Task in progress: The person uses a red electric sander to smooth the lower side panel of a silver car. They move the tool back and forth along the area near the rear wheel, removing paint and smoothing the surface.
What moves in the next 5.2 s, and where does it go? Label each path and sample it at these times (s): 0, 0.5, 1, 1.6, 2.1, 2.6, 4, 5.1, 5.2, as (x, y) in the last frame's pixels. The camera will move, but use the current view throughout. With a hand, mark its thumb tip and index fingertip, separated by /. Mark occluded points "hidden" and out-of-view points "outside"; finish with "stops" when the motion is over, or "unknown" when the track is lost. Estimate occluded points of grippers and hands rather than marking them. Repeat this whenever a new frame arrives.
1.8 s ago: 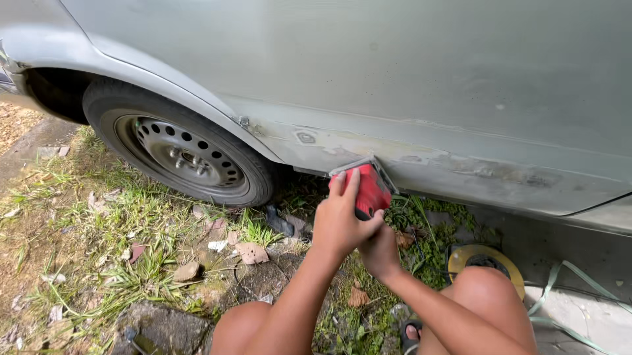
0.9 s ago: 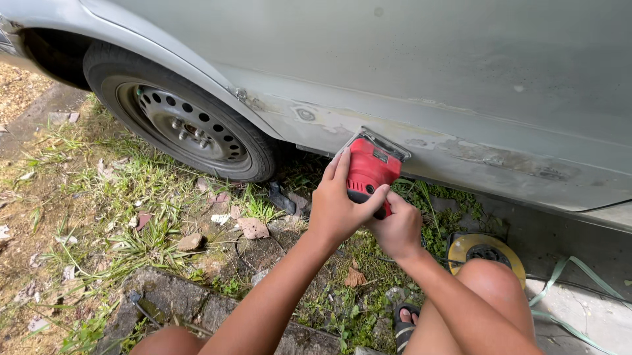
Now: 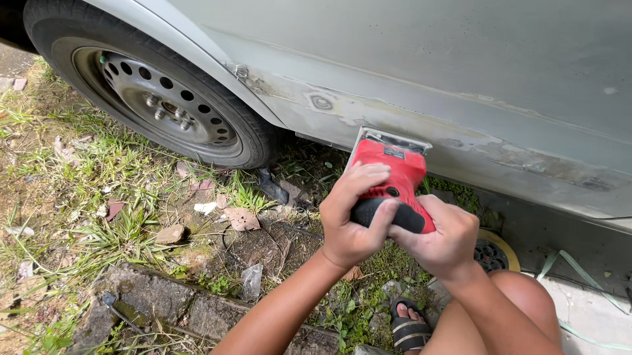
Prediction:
red electric sander: (391, 177) (393, 165) (402, 164) (392, 170) (388, 166) (393, 169) stops
left hand: (396, 199)/(387, 182) (384, 186)/(393, 186) (397, 189)/(401, 195) (387, 187)/(388, 197) (386, 182)/(387, 191) (388, 189)/(387, 197) (389, 186)/(390, 197) stops
right hand: (387, 219)/(414, 218) (385, 208)/(417, 206) (395, 218)/(424, 209) (385, 218)/(411, 211) (390, 209)/(407, 204) (386, 218)/(414, 210) (390, 215)/(413, 207) stops

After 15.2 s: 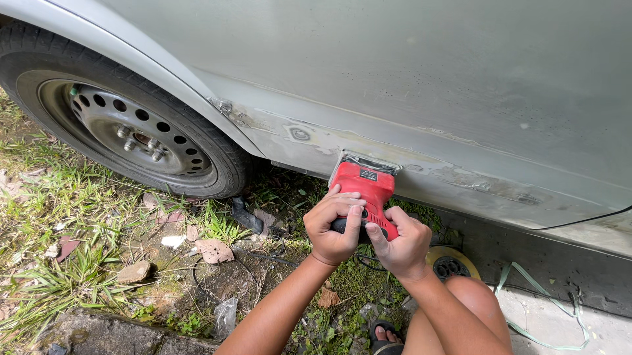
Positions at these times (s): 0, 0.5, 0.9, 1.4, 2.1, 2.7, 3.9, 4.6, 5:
red electric sander: (364, 192) (364, 192) (363, 193) (363, 187) (363, 187) (353, 183) (348, 182) (353, 177) (346, 183)
right hand: (369, 225)/(383, 230) (369, 225)/(382, 228) (369, 225)/(383, 229) (371, 223)/(380, 225) (376, 223)/(375, 229) (371, 220)/(361, 228) stops

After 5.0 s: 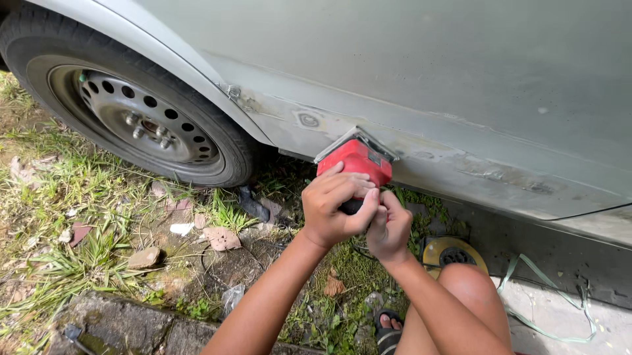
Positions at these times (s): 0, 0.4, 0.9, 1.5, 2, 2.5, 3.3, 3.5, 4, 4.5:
left hand: (378, 189)/(369, 201) (379, 182)/(370, 197) (381, 186)/(372, 199) (390, 202)/(378, 207) (387, 207)/(374, 203) (383, 196)/(371, 199) (386, 196)/(375, 199) (382, 199)/(372, 203) (385, 201)/(373, 200) (390, 196)/(379, 198)
right hand: (383, 203)/(372, 212) (390, 199)/(373, 211) (392, 201)/(374, 211) (391, 195)/(355, 200) (386, 194)/(353, 199) (376, 193)/(346, 201) (377, 191)/(350, 201) stops

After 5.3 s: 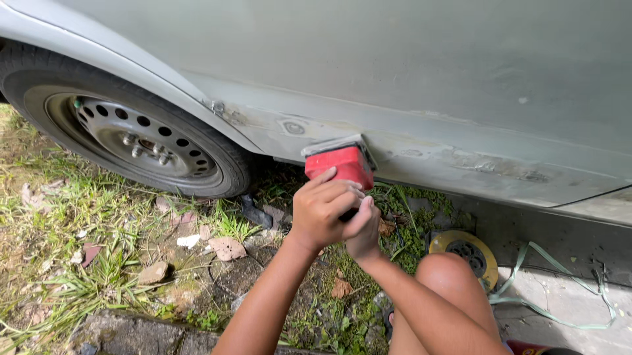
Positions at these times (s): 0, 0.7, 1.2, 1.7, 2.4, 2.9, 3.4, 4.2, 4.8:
red electric sander: (340, 169) (341, 167) (339, 169) (342, 167) (339, 167) (347, 164) (350, 166) (361, 158) (292, 161)
left hand: (363, 198)/(356, 207) (366, 195)/(359, 209) (366, 195)/(359, 209) (368, 197)/(360, 208) (364, 196)/(359, 205) (370, 194)/(364, 205) (365, 192)/(359, 206) (377, 180)/(373, 192) (262, 163)/(270, 183)
right hand: (356, 190)/(337, 204) (354, 201)/(345, 210) (350, 206)/(354, 194) (359, 204)/(353, 203) (354, 199)/(342, 207) (347, 204)/(350, 202) (358, 198)/(361, 194) (337, 178)/(325, 196) (291, 205)/(309, 201)

